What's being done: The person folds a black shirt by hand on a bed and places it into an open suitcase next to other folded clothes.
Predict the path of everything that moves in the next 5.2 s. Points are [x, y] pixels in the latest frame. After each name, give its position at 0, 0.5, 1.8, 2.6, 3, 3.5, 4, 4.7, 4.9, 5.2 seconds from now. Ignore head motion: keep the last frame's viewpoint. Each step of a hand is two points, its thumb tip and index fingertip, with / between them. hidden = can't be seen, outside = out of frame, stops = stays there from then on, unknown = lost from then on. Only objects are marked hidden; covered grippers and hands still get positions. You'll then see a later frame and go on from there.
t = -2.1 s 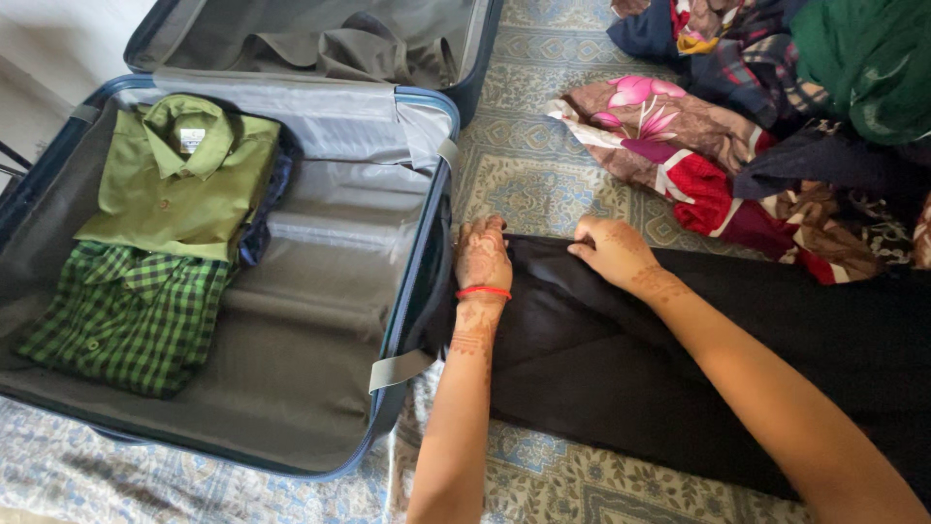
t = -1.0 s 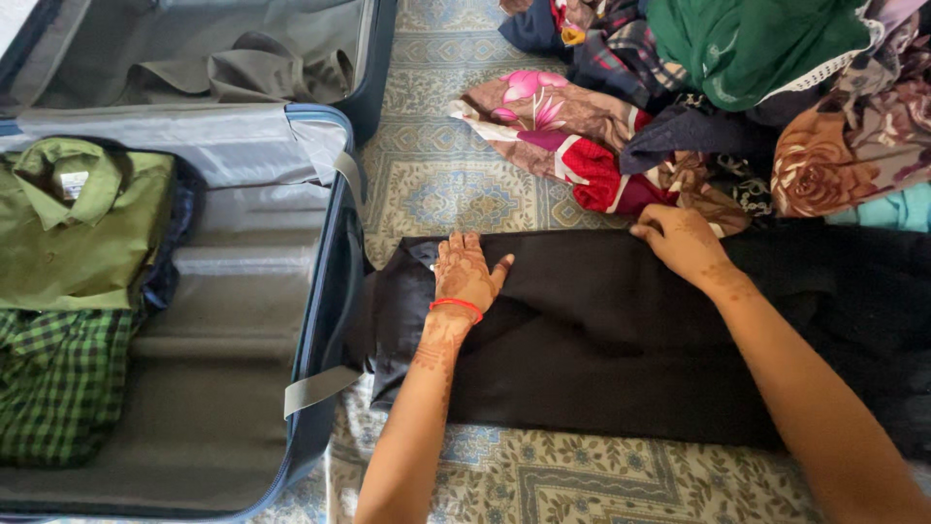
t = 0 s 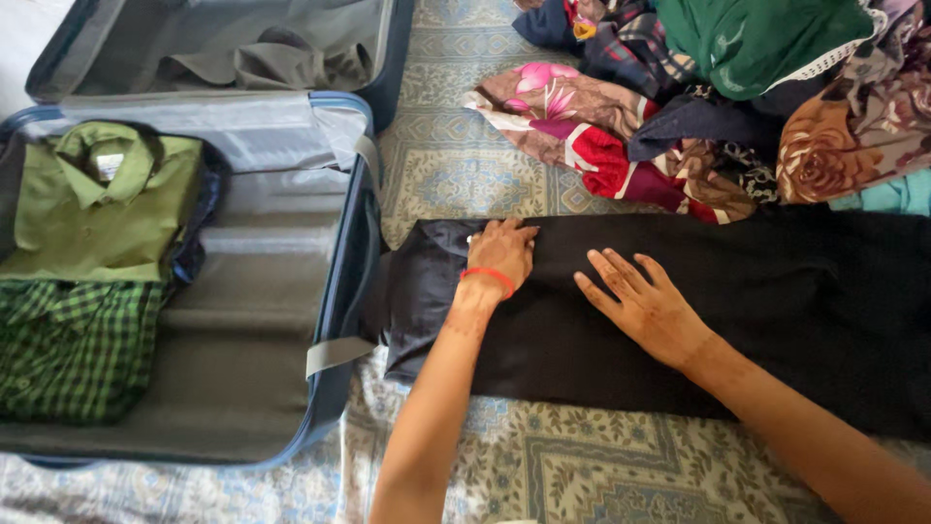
black collared shirt: [655, 313] [657, 326] [660, 322] [676, 311] [661, 317] [658, 323] stops
left hand: [529, 244]/[534, 231] [538, 249]/[531, 236] [516, 251]/[529, 237] [545, 279]/[528, 232] [559, 274]/[528, 231] [706, 286]/[666, 235] [709, 288]/[670, 236] [706, 293]/[696, 245] [717, 299]/[714, 255] [720, 299]/[714, 252]
right hand: [612, 305]/[579, 273] [605, 316]/[591, 298] [573, 304]/[545, 282] [594, 304]/[595, 261] [712, 289]/[725, 255] [909, 270]/outside outside outside [930, 250]/outside outside

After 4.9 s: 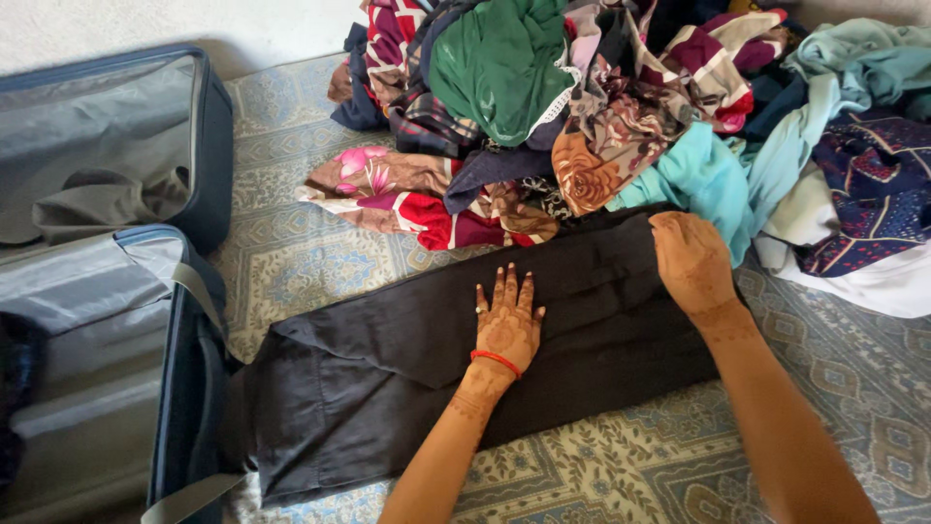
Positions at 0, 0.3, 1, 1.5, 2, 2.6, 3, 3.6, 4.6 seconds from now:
black collared shirt: [495, 352] [497, 347] [496, 346] [499, 348] [480, 349] [477, 348] [487, 349] [473, 350] [430, 357]
left hand: [541, 309]/[528, 273] [544, 308]/[528, 271] [584, 299]/[564, 256] [657, 306]/[640, 273] [696, 276]/[644, 264] [647, 287]/[644, 266] [658, 280]/[644, 265] [633, 264]/[623, 255] [482, 320]/[465, 299]
right hand: [659, 231]/[660, 220] [677, 228]/[684, 210] [639, 254]/[640, 217] [726, 284]/[736, 290] [688, 313]/[684, 273] [718, 270]/[708, 254] [701, 268]/[711, 247] [712, 265]/[699, 250] [487, 345]/[482, 299]

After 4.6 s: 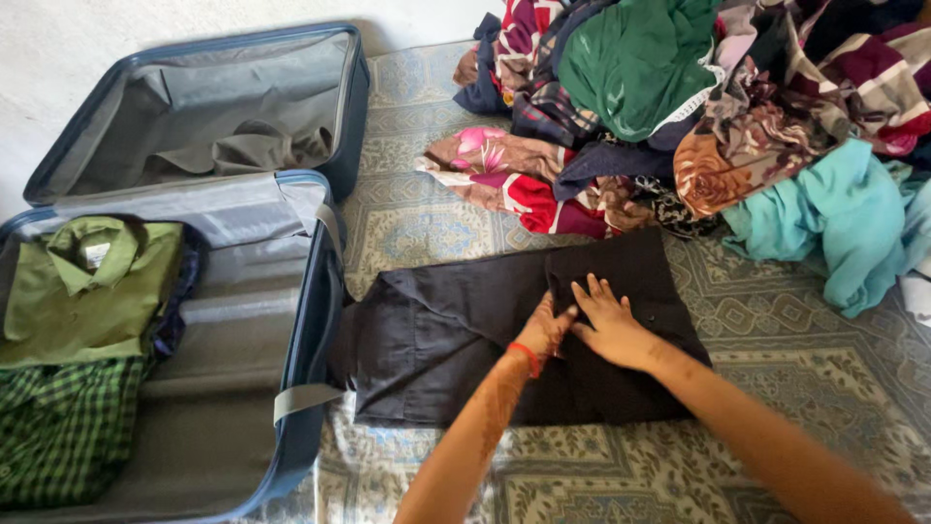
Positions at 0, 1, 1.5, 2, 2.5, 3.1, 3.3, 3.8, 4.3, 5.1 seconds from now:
left hand: [574, 307]/[556, 286] [578, 349]/[524, 288] [544, 324]/[531, 301] [554, 297]/[542, 299] [551, 303]/[541, 311] [539, 277]/[529, 265] [548, 259]/[531, 246] [559, 250]/[547, 233] [547, 258]/[534, 229] [555, 304]/[543, 272]
right hand: [575, 332]/[575, 287] [597, 336]/[580, 300] [593, 336]/[577, 306] [565, 321]/[563, 308] [572, 310]/[572, 303] [646, 254]/[649, 242] [650, 252]/[660, 233] [640, 255]/[649, 224] [637, 265]/[644, 227] [684, 421]/[681, 404]

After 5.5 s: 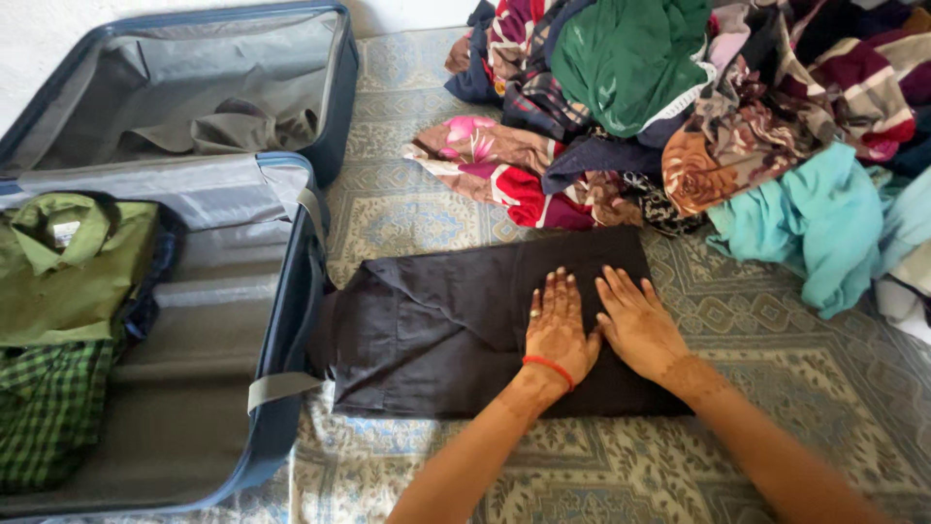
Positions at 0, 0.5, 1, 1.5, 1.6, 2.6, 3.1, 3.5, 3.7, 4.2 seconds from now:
black collared shirt: [502, 329] [503, 330] [518, 333] [572, 336] [573, 333] [493, 339] [469, 334] [456, 331] stops
left hand: [600, 324]/[568, 278] [610, 328]/[557, 277] [617, 329]/[557, 277] [620, 347]/[571, 292] [616, 346]/[571, 294] [463, 296]/[439, 281] [409, 298]/[393, 278] [391, 294]/[365, 269] [424, 305]/[390, 273] [433, 316]/[396, 280]
right hand: [604, 319]/[602, 280] [645, 300]/[661, 278] [654, 308]/[651, 285] [700, 303]/[695, 275] [697, 295]/[690, 267] [505, 320]/[498, 300] [472, 351]/[461, 311] [466, 359]/[455, 318] [469, 350]/[463, 306] [485, 336]/[485, 292]

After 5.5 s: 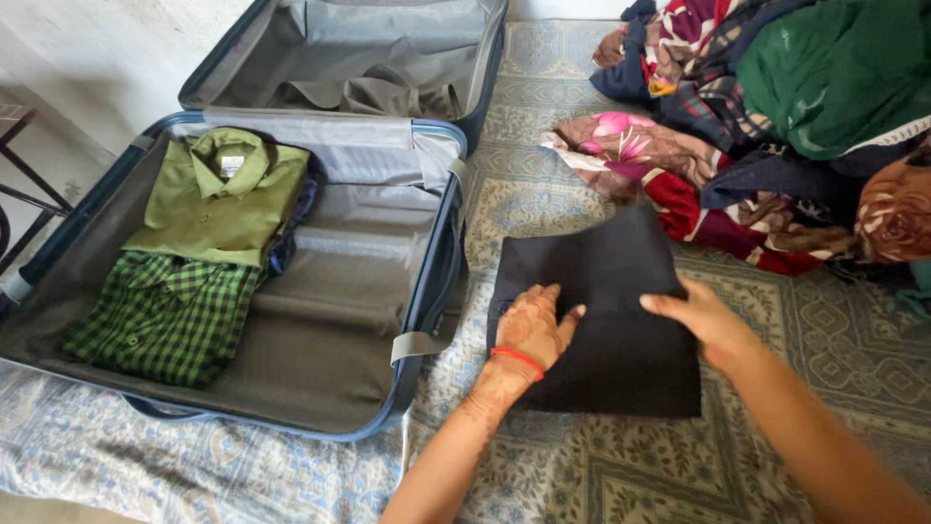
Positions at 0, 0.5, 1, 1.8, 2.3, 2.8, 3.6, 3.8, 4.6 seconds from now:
black collared shirt: [596, 320] [684, 297] [620, 365] [623, 361] [621, 361] [619, 354] [615, 343] stops
left hand: [576, 309]/[550, 282] [536, 233]/[582, 240] [521, 323]/[533, 312] [534, 300]/[521, 279] [520, 287]/[502, 274] [533, 293]/[514, 288] [588, 311]/[553, 273] [605, 328]/[553, 277] [563, 350]/[509, 311]
right hand: [647, 303]/[643, 286] [668, 289]/[655, 252] [633, 455]/[587, 425] [696, 315]/[699, 285] [703, 300]/[703, 281] [688, 285]/[699, 277] [636, 317]/[650, 268] [629, 326]/[650, 270] [677, 347]/[699, 302]

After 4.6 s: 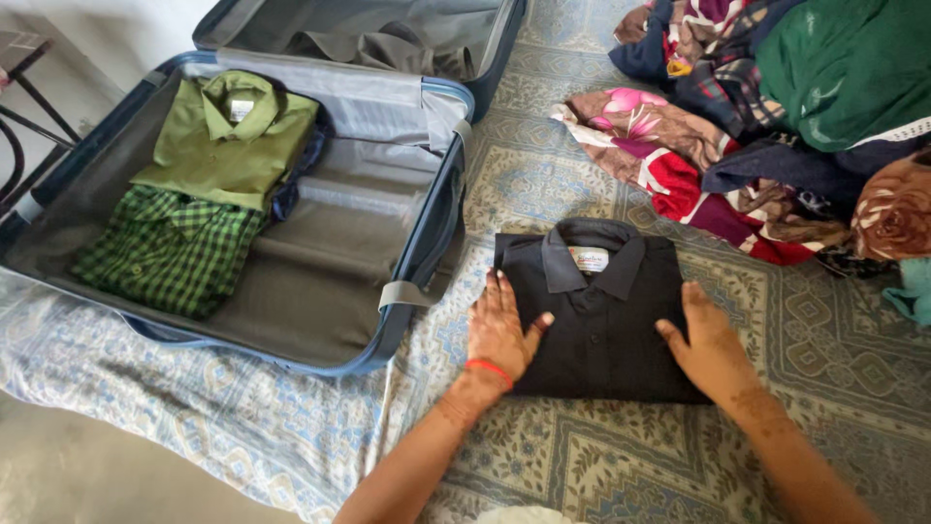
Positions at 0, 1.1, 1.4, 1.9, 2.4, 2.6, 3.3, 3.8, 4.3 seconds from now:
black collared shirt: [596, 317] [602, 336] [602, 342] [528, 347] [378, 318] [319, 290] [201, 227] [177, 240] [178, 237]
left hand: [547, 317]/[498, 276] [516, 303]/[502, 280] [497, 297]/[482, 268] [404, 290]/[403, 251] [271, 262]/[271, 224] [229, 237]/[225, 206] [133, 186]/[119, 158] [71, 225]/[70, 211] [106, 217]/[88, 211]
right hand: [661, 324]/[689, 281] [679, 315]/[680, 294] [700, 323]/[699, 291] [647, 333]/[648, 289] [482, 306]/[491, 261] [407, 287]/[416, 240] [247, 228]/[258, 213] [218, 262]/[224, 233] [210, 255]/[220, 237]

